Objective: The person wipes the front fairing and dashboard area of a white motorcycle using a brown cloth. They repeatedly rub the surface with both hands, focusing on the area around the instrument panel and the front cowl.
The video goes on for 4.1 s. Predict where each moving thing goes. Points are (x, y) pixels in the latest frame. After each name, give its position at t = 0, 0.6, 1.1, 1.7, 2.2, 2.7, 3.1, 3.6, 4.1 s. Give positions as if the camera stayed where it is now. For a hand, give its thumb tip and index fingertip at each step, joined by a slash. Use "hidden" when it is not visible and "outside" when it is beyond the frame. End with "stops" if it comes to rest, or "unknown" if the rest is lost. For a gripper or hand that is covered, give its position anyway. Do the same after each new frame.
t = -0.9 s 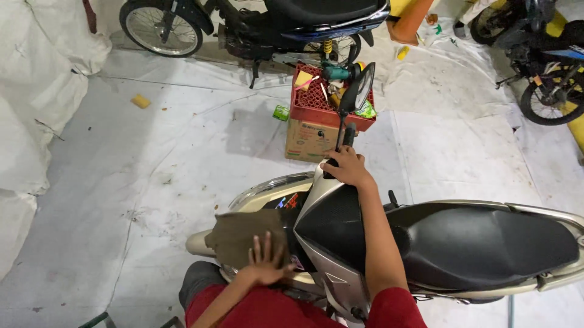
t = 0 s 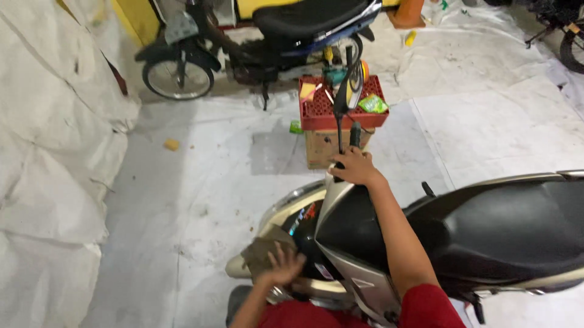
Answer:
brown cloth: (266, 252) (267, 256) (271, 254) (259, 253) (271, 242) (282, 239) (290, 230) (287, 220) (301, 217)
left hand: (294, 257)/(300, 242) (305, 272)/(292, 258) (307, 273)/(294, 258) (293, 265)/(277, 251) (308, 259)/(298, 236) (329, 274)/(330, 241) (332, 276)/(331, 242) (308, 263)/(317, 243) (297, 292)/(327, 276)
right hand: (328, 171)/(330, 159) (327, 174)/(328, 161) (328, 172)/(329, 159) (329, 173)/(329, 159) (331, 175)/(330, 161) (331, 176)/(329, 161) (338, 170)/(337, 160) (336, 181)/(338, 163) (292, 267)/(303, 255)

